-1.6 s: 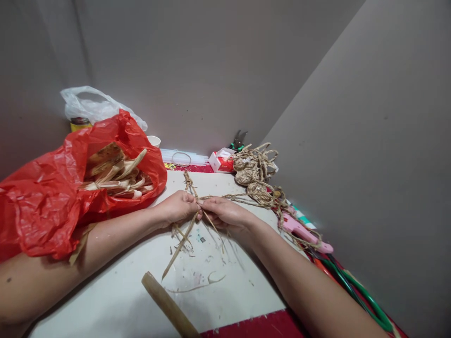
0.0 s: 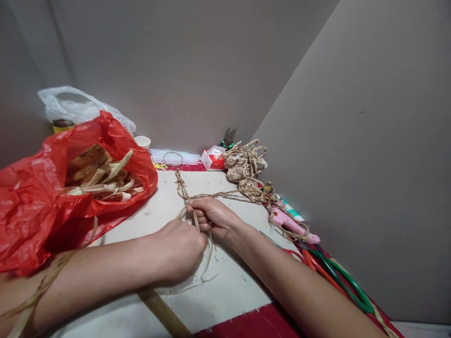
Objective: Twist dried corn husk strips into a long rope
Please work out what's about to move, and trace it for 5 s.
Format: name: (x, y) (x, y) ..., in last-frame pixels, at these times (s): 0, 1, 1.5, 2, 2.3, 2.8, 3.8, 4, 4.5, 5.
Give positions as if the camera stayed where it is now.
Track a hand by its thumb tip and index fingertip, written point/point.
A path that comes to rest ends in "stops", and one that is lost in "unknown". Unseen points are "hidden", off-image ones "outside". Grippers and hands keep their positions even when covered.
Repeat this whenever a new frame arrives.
left hand: (195, 248)/(191, 253) (190, 211)/(184, 215) (190, 210)/(183, 218) (187, 210)/(180, 213) (192, 211)/(183, 215) (193, 208)/(187, 214) (182, 215)/(177, 221) (179, 230)/(176, 228) (171, 217)/(172, 218) (191, 212)/(188, 222)
right hand: (188, 205)/(192, 211) (187, 211)/(190, 220) (192, 213)/(197, 222) (186, 220)/(189, 232) (186, 226)/(185, 233) (198, 187)/(202, 201) (181, 207)/(188, 215) (180, 213)/(190, 218) (185, 217)/(191, 220) (190, 218)/(189, 224)

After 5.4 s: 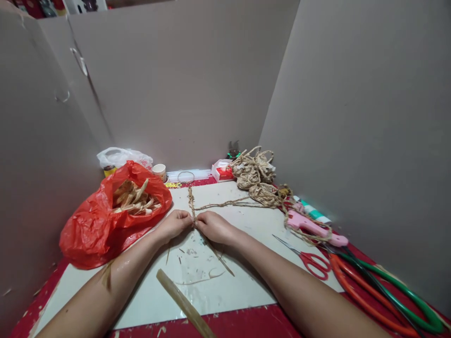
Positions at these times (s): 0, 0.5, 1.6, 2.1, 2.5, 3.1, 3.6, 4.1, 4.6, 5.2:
left hand: (197, 219)/(191, 226) (195, 221)/(192, 229) (195, 222)/(195, 229) (193, 233)/(195, 233) (189, 212)/(192, 220) (193, 222)/(193, 229) (194, 224)/(191, 230) (194, 221)/(191, 226) (197, 223)/(196, 231) (195, 233)/(196, 231)
right hand: (198, 224)/(200, 231) (193, 228)/(192, 238) (193, 221)/(200, 228) (193, 223)/(203, 230) (194, 222)/(198, 225) (198, 226)/(201, 233) (196, 229)/(199, 239) (190, 231)/(200, 244) (192, 220)/(202, 231) (193, 225)/(204, 232)

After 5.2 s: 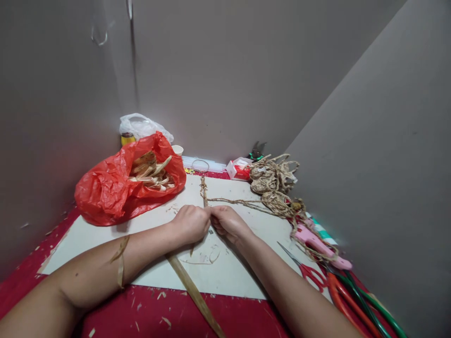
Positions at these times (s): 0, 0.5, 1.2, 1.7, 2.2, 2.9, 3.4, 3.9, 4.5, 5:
wide corn husk strip: (195, 293) (195, 293) (195, 293) (195, 293) (192, 257) (186, 255) (189, 259) (189, 259) (194, 249) (209, 259)
left hand: (206, 218)/(206, 216) (205, 195)/(205, 204) (209, 207)/(205, 213) (207, 209)/(201, 214) (204, 211)/(202, 214) (206, 205)/(205, 211) (207, 202)/(205, 208) (206, 200)/(204, 205) stops
right hand: (206, 210)/(216, 219) (211, 208)/(212, 212) (210, 212)/(210, 221) (185, 247)/(191, 252) (197, 222)/(202, 227) (198, 222)/(204, 226) (200, 219)/(205, 223) (199, 220)/(204, 223) (205, 214)/(208, 214) (201, 215)/(205, 218)

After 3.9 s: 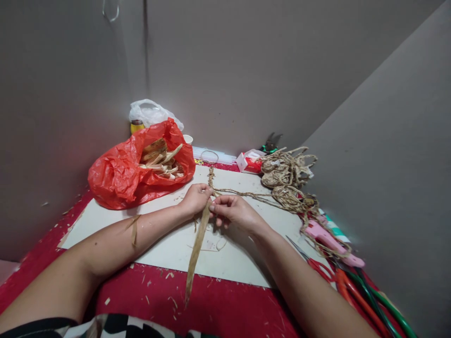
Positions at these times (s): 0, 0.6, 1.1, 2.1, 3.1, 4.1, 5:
wide corn husk strip: (197, 244) (202, 235) (217, 245) (209, 250) (198, 245) (193, 238) (208, 246)
right hand: (208, 208)/(213, 212) (215, 202)/(218, 203) (210, 203)/(214, 206) (207, 217)/(209, 216) (207, 209)/(213, 214) (208, 201)/(211, 207) (211, 207)/(212, 210)

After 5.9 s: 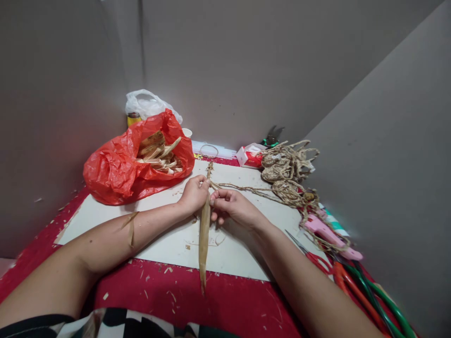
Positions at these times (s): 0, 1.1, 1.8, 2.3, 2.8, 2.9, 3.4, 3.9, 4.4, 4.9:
twisted corn husk rope: (209, 178) (210, 179) (210, 180) (210, 181) (208, 180) (208, 180) (210, 179) (213, 179) (217, 178) (218, 178)
wide corn husk strip: (204, 239) (209, 241) (235, 201) (231, 234) (285, 259) (276, 247) (297, 232) stops
left hand: (210, 180)/(209, 188) (211, 182)/(209, 190) (212, 183)/(210, 191) (213, 186)/(211, 194) (212, 188)/(210, 193) (212, 188)/(210, 193) (216, 186)/(212, 192) (219, 184)/(214, 192) (225, 186)/(220, 195) (223, 184)/(219, 190)
right hand: (207, 203)/(213, 203) (206, 199)/(212, 208) (245, 169)/(246, 174) (292, 218)/(282, 202) (281, 216)/(286, 226) (286, 209)/(285, 215) (222, 191)/(223, 194) (219, 190)/(217, 196) (219, 188)/(219, 198) (231, 183)/(232, 190)

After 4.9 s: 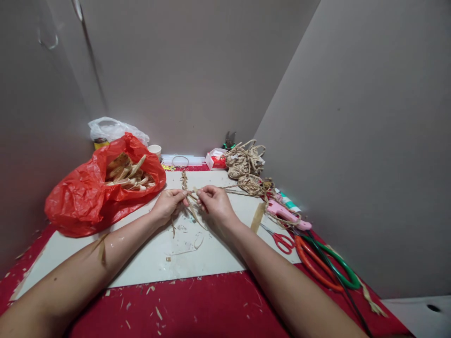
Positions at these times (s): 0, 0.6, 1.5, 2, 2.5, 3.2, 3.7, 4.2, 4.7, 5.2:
left hand: (190, 192)/(190, 199) (191, 194)/(191, 198) (194, 197)/(195, 201) (193, 194)/(194, 197) (187, 194)/(190, 190) (188, 199)/(185, 196) (185, 204)/(189, 204) (190, 213)/(192, 207) (188, 201)/(187, 207) (190, 204)/(188, 210)
right hand: (197, 190)/(200, 196) (191, 198)/(195, 199) (193, 199)/(191, 206) (189, 204)/(187, 212) unknown

